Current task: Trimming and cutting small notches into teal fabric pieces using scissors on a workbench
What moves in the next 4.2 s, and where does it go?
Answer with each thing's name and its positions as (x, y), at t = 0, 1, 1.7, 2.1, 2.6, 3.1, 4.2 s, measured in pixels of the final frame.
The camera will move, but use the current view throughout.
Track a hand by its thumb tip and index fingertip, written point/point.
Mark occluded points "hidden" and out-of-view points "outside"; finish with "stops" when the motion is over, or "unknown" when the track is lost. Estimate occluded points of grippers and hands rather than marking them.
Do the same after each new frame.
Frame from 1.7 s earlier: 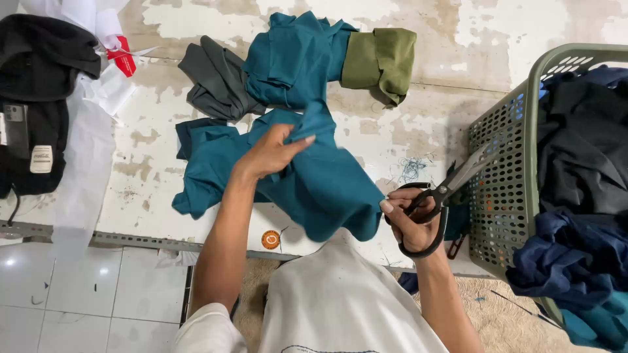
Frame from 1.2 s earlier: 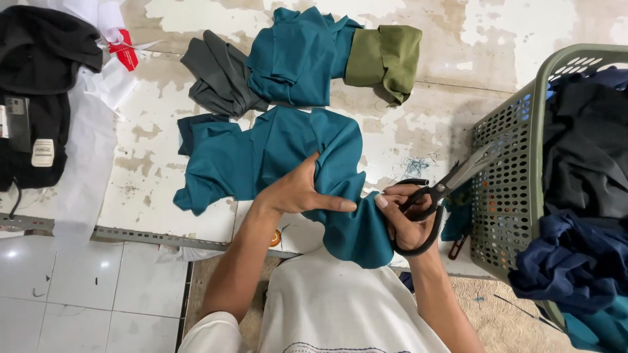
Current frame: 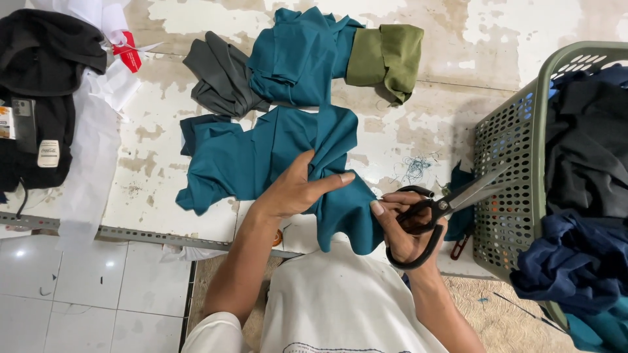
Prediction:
teal fabric piece: (341, 191) (343, 166) (347, 164) stops
black-handled scissors: (443, 206) (385, 237) stops
left hand: (359, 198)/(343, 173) (366, 193)/(334, 161) (370, 190)/(337, 161) (371, 189)/(342, 164) (372, 190)/(355, 158) (372, 189)/(355, 156) (373, 188)/(366, 148)
right hand: (379, 204)/(387, 196) (380, 255)/(354, 245) (381, 252)/(365, 258) (378, 249)/(373, 260) (373, 246)/(385, 265) (370, 254)/(382, 265) (387, 246)/(353, 245)

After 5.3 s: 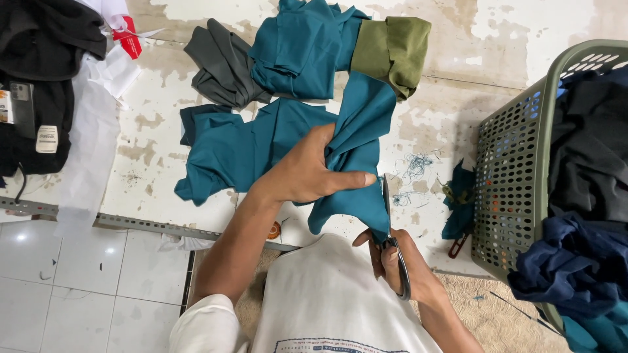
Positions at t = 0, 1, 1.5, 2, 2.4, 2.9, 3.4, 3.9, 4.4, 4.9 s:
teal fabric piece: (357, 155) (365, 152) (364, 152) (363, 153) (364, 153) (364, 151) (365, 153) (368, 161) stops
left hand: (374, 176)/(364, 153) (383, 188)/(377, 140) (385, 188)/(373, 146) (383, 191)/(366, 150) (384, 189)/(366, 150) (382, 188)/(367, 148) (384, 190)/(372, 143) (387, 202)/(368, 164) (389, 206)/(356, 165) (389, 203)/(356, 164)
right hand: (389, 250)/(354, 246) (385, 241)/(383, 267) (385, 241)/(363, 251) (383, 242)/(369, 261) (375, 238)/(368, 255) (377, 234)/(383, 265) (392, 244)/(356, 242) (386, 238)/(358, 237) (384, 238)/(358, 240) (382, 237)/(361, 243)

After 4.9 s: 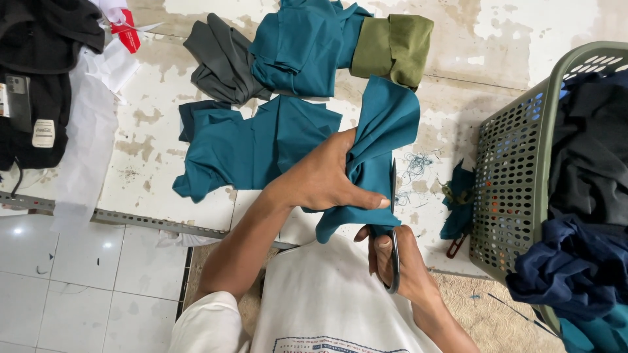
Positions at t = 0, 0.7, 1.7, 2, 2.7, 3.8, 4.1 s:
teal fabric piece: (373, 161) (373, 160) (365, 160) (370, 166) (369, 167) (354, 156) (346, 151)
black-handled scissors: (394, 226) (392, 225) (483, 203) (468, 193) (472, 188) (462, 206) (438, 193)
left hand: (390, 203)/(358, 164) (389, 204)/(360, 164) (369, 208)/(365, 152) (382, 215)/(353, 177) (380, 215)/(379, 159) (363, 135)/(319, 168) (361, 136)/(317, 168)
right hand: (383, 238)/(361, 243) (375, 228)/(360, 244) (418, 199)/(415, 178) (378, 195)/(398, 179) (389, 191)/(404, 177) (395, 212)/(397, 198) (429, 195)/(386, 200)

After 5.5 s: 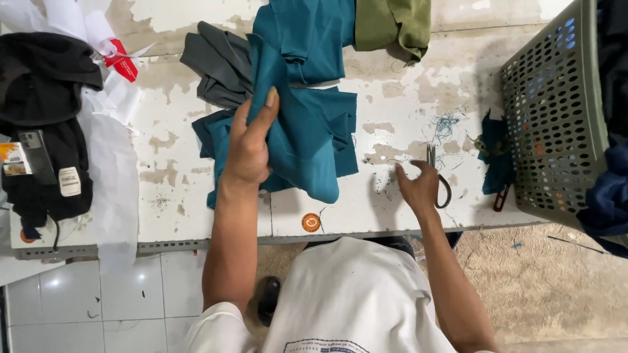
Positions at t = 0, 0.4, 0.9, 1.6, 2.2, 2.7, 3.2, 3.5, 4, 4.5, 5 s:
teal fabric piece: (296, 132) (314, 144) (343, 144) (382, 174) (397, 148) (411, 140) (412, 119) (441, 127) (436, 122) (411, 122) (411, 106)
black-handled scissors: (432, 172) (436, 179) (436, 179) (436, 179) (436, 171) (435, 173) (494, 174) (512, 192) (502, 181) (493, 172) (486, 164)
left hand: (280, 89)/(281, 91) (285, 84)/(306, 79) (317, 101)/(255, 94) (385, 171)/(418, 153) (456, 142)/(436, 131) (473, 153)/(449, 151) (480, 135)/(458, 129) (518, 139)/(480, 142) (511, 135)/(479, 147) (475, 134)/(446, 132) (471, 117)/(449, 115)
right hand: (397, 167)/(412, 163) (349, 181)/(349, 171) (395, 172)/(391, 168) (433, 162)/(430, 153) (425, 182)/(438, 179) (424, 188)/(446, 182) (497, 178)/(462, 169) (534, 223)/(455, 173) (520, 208)/(458, 190) (500, 194)/(452, 173) (495, 184)/(448, 164)

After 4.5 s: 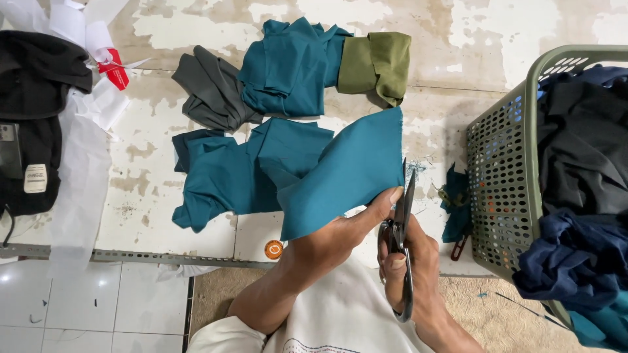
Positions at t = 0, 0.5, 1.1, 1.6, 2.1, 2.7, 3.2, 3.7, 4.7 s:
teal fabric piece: (341, 175) (333, 164) (331, 162) (342, 161) (343, 162) (342, 163) (342, 163) (343, 164) (332, 165)
black-handled scissors: (398, 231) (395, 224) (390, 220) (392, 221) (395, 223) (393, 221) (395, 223) stops
left hand: (393, 193)/(371, 188) (380, 181)/(366, 176) (383, 179)/(368, 177) (390, 182)/(375, 176) (393, 184)/(376, 176) (391, 179)/(378, 184) (392, 178)/(380, 180) (392, 178)/(376, 178) (376, 167)/(374, 168)
right hand: (396, 254)/(376, 225) (394, 244)/(375, 216) (391, 246)/(370, 213) (393, 248)/(367, 207) (393, 242)/(368, 215) (394, 260)/(372, 231) (393, 254)/(372, 213) (391, 246)/(374, 216) (405, 263)/(369, 215)

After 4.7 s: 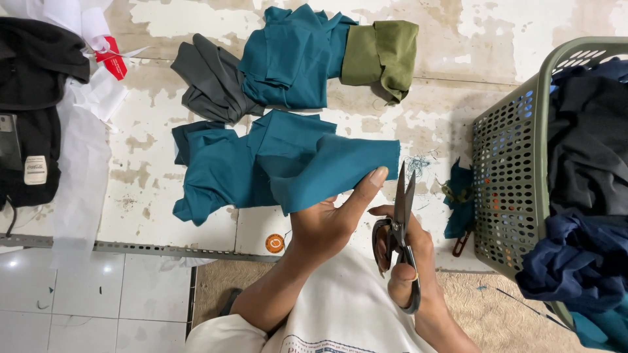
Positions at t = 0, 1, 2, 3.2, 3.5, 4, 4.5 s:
teal fabric piece: (336, 169) (336, 175) (342, 175) (343, 177) (345, 179) (343, 178) (340, 176)
left hand: (381, 172)/(380, 172) (387, 178)/(376, 178) (394, 179)/(386, 182) (396, 183)/(388, 184) (396, 181)/(385, 178) (393, 180)/(383, 180) (391, 177)/(383, 178)
right hand: (410, 272)/(373, 216) (401, 269)/(368, 223) (399, 258)/(371, 222) (398, 272)/(375, 221) (397, 271)/(375, 224) (401, 253)/(372, 224) (395, 251)/(376, 221)

